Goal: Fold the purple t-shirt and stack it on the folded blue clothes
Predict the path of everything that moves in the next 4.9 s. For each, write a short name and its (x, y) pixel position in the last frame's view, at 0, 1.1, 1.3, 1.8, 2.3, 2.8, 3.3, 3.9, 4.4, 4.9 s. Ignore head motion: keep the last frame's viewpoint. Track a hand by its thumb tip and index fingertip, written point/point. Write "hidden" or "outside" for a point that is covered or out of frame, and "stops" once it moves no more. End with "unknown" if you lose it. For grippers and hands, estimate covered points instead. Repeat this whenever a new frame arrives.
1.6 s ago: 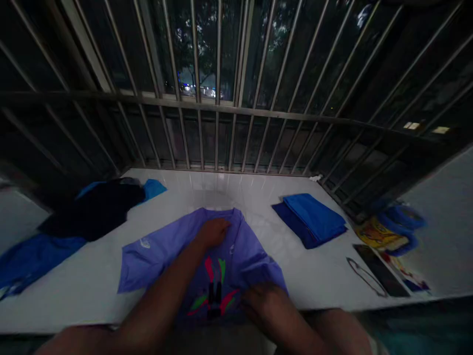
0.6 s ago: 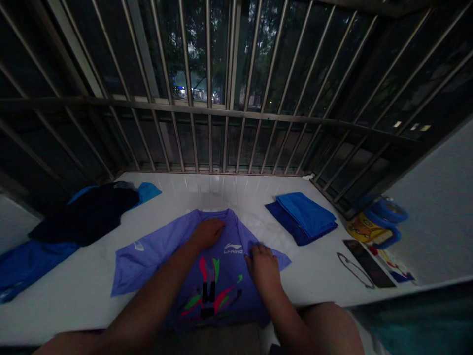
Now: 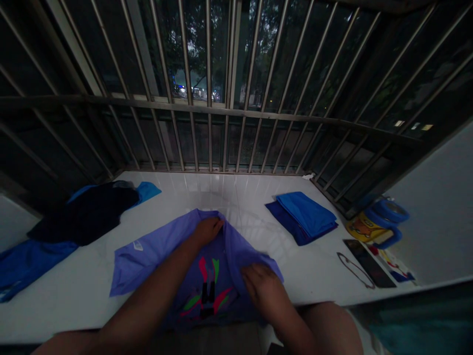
purple t-shirt: (209, 268) (210, 267) (210, 267) (210, 270) (210, 270) (211, 264) (214, 253) (211, 256) stops
left hand: (223, 221)/(221, 228) (235, 239)/(232, 240) (235, 233)/(233, 235) (238, 237)/(235, 240) (241, 237)/(241, 238) (228, 232)/(230, 220) (229, 215)/(233, 209) (238, 241)/(237, 243) (223, 240)/(221, 231) (254, 269)/(257, 270)
right hand: (246, 276)/(240, 273) (273, 261)/(273, 259) (278, 264)/(279, 262) (274, 274)/(275, 270) (237, 283)/(239, 263) (263, 240)/(259, 249) (250, 233)/(248, 240) (259, 265)/(258, 267) (274, 256)/(272, 249) (273, 251)/(270, 251)

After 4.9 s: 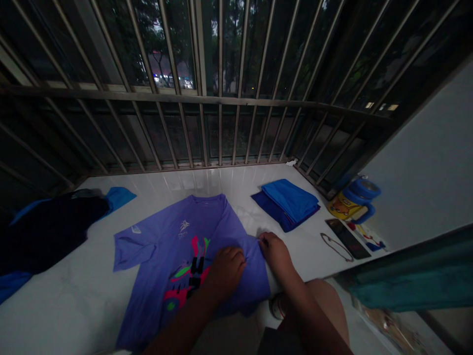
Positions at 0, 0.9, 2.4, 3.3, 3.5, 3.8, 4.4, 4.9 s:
purple t-shirt: (197, 260) (212, 263) (216, 272) (216, 268) (215, 268) (214, 268) (218, 266) (217, 265)
left hand: (243, 263)/(246, 264) (166, 274)/(172, 262) (157, 266)/(161, 262) (149, 267)/(158, 264) (149, 266)/(157, 264) (149, 267)/(155, 267) (149, 267)/(155, 265) (150, 267)/(158, 267)
right hand: (262, 242)/(258, 242) (255, 248)/(255, 232) (184, 246)/(186, 240) (177, 285)/(183, 266) (187, 283)/(188, 278) (178, 274)/(183, 273) (184, 210)/(190, 207) (196, 209)/(199, 206)

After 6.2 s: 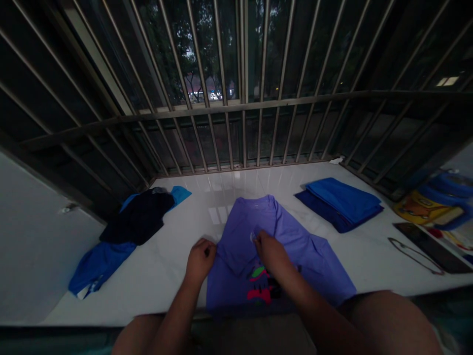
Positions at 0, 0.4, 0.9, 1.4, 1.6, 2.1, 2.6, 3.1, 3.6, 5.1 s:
left hand: (213, 245)/(216, 251) (215, 255)/(219, 245) (210, 251)/(216, 253) (211, 249)/(217, 253) (211, 249)/(217, 254) (211, 249)/(217, 254) (211, 251)/(218, 253) (223, 257)/(223, 251) (213, 254)/(220, 252) (249, 221)/(243, 208)
right hand: (257, 240)/(257, 241) (237, 270)/(242, 259) (236, 280)/(237, 273) (235, 273)/(237, 276) (233, 289)/(230, 275) (242, 264)/(238, 267) (226, 305)/(228, 300) (231, 300)/(226, 266) (229, 298)/(225, 274) (273, 235)/(270, 224)

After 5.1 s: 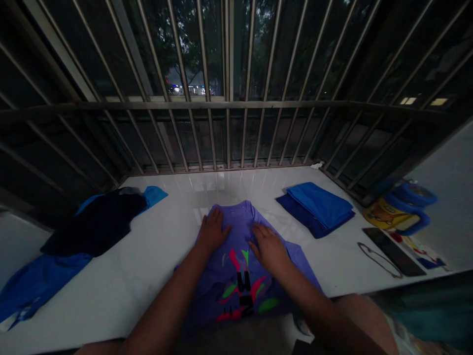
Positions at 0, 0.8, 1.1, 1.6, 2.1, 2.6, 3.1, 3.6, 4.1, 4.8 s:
purple t-shirt: (240, 264) (231, 266) (230, 262) (233, 278) (233, 278) (236, 258) (237, 269) (232, 247) (236, 251) (241, 269)
left hand: (228, 226)/(223, 211) (212, 209)/(208, 205) (210, 201)/(208, 201) (199, 285)/(207, 279) (197, 244)/(197, 239) (194, 206)/(195, 205) (182, 308)/(193, 298) (188, 260)/(194, 255) (186, 300)/(190, 285) (205, 343)/(212, 324)
right hand: (250, 242)/(249, 229) (245, 206)/(248, 201) (247, 198)/(246, 197) (271, 286)/(262, 278) (262, 233)/(259, 231) (266, 202)/(263, 200) (286, 286)/(276, 282) (273, 247)/(268, 245) (288, 271)/(288, 265) (271, 235)/(273, 226)

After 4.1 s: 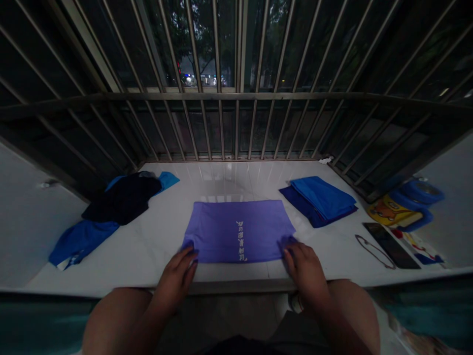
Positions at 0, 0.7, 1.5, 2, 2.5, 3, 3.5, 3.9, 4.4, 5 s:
purple t-shirt: (238, 232) (241, 246) (236, 246) (237, 237) (235, 257) (267, 224) (326, 187) (325, 197) stops
left hand: (194, 265)/(198, 254) (209, 296)/(215, 284) (204, 230)/(206, 226) (208, 261)/(216, 251) (201, 284)/(215, 278) (245, 217)/(248, 219) (288, 193)/(295, 188) (245, 243)/(253, 234) (178, 235)/(180, 229) (180, 236)/(181, 229)
right hand: (284, 251)/(284, 247) (270, 218)/(272, 211) (231, 284)/(225, 278) (252, 285)/(248, 252) (259, 275)/(251, 271) (300, 209)/(285, 202) (333, 218)/(326, 207) (274, 254)/(269, 256) (259, 254)/(258, 251) (258, 254)/(259, 251)

